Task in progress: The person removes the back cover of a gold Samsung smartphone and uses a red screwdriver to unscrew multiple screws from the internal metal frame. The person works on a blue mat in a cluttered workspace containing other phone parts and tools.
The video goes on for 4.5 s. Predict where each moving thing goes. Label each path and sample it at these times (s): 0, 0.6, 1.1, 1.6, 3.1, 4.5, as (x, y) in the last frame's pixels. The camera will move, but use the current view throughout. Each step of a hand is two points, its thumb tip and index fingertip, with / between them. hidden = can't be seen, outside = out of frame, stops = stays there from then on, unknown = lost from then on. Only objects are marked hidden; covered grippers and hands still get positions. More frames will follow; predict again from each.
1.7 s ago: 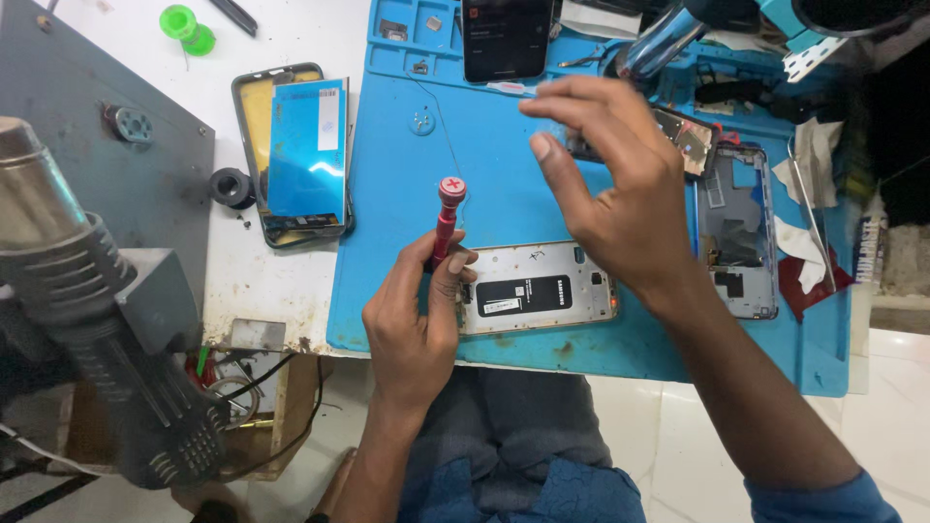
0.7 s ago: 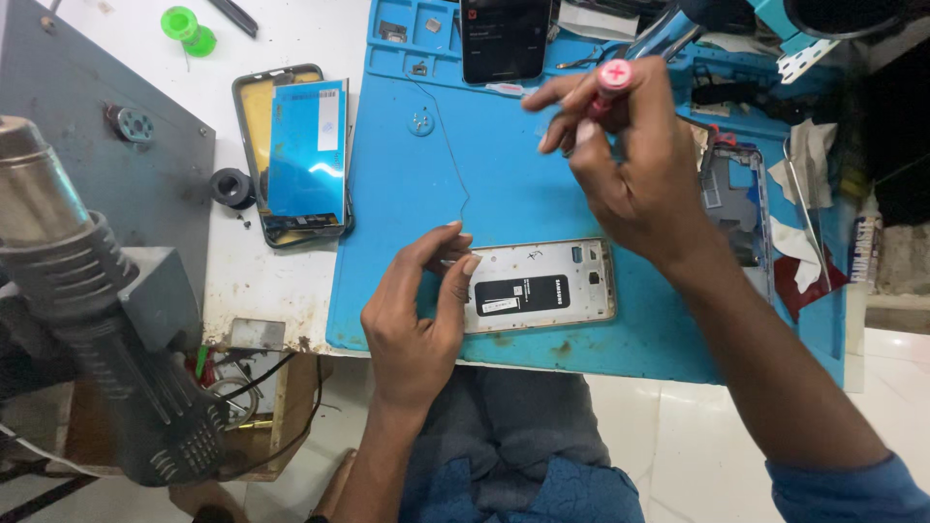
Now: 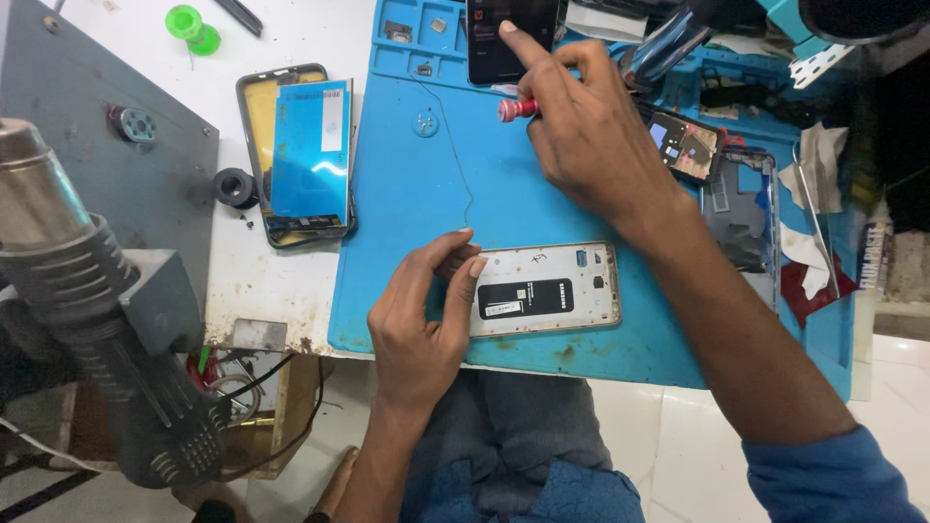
red screwdriver: (529, 108) (539, 107) (527, 100) (534, 111) (543, 130) (630, 314)
left hand: (473, 263)/(463, 236) (472, 263)/(462, 236) (476, 264)/(465, 238) (474, 265)/(466, 240) (475, 268)/(467, 248) (429, 286)/(448, 257)
right hand: (536, 115)/(514, 34) (546, 113)/(526, 39) (535, 101)/(515, 13) (536, 111)/(516, 29) (555, 131)/(520, 65) (602, 316)/(679, 294)

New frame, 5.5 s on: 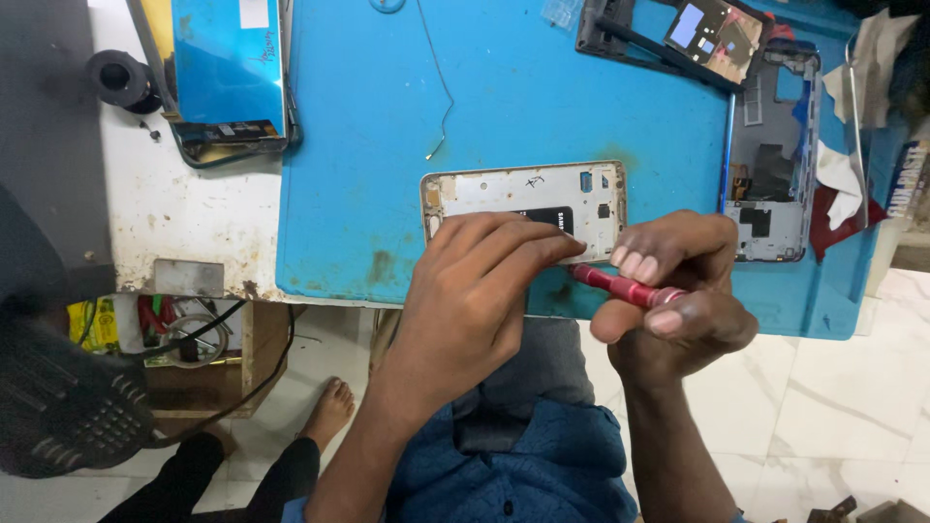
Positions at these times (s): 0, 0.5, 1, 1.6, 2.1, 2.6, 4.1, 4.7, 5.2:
red screwdriver: (622, 288) (628, 289) (619, 282) (657, 265) (701, 243) (699, 244) (696, 239) (686, 246) (669, 247)
left hand: (524, 275)/(568, 243) (531, 300)/(582, 254) (512, 285)/(503, 300) (528, 257)/(540, 233) (532, 292)/(544, 253) (539, 280)/(550, 245) (536, 273)/(537, 254) (360, 4)/outside outside
right hand: (616, 342)/(645, 318) (647, 323)/(653, 314) (654, 318)/(655, 294) (716, 294)/(712, 267) (769, 266)/(771, 231) (767, 265)/(758, 233) (765, 266)/(744, 233) (745, 268)/(745, 232) (688, 266)/(734, 241)

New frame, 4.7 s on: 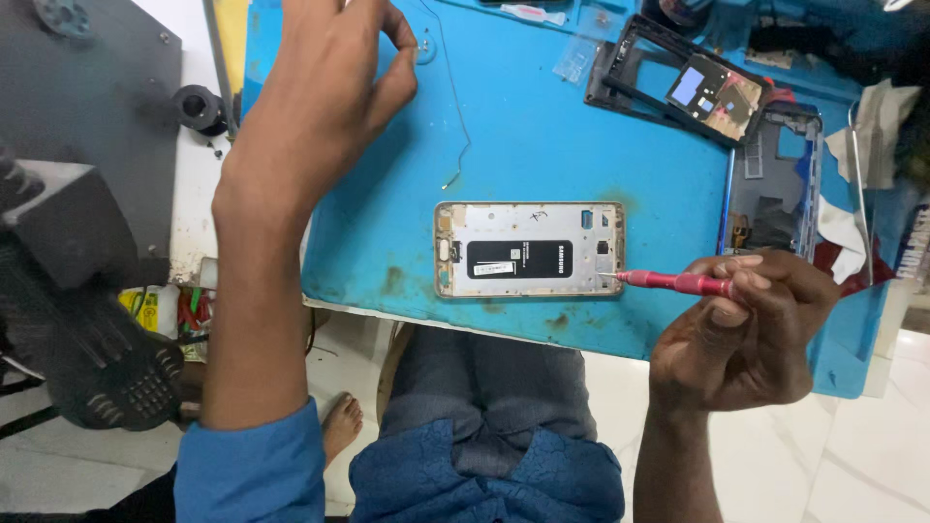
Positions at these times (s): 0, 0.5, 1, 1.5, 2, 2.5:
left hand: (409, 61)/(397, 46) (406, 54)/(404, 24) unknown
right hand: (730, 305)/(733, 273) (676, 298)/(717, 278) (686, 284)/(738, 266) (693, 282)/(747, 265) stops

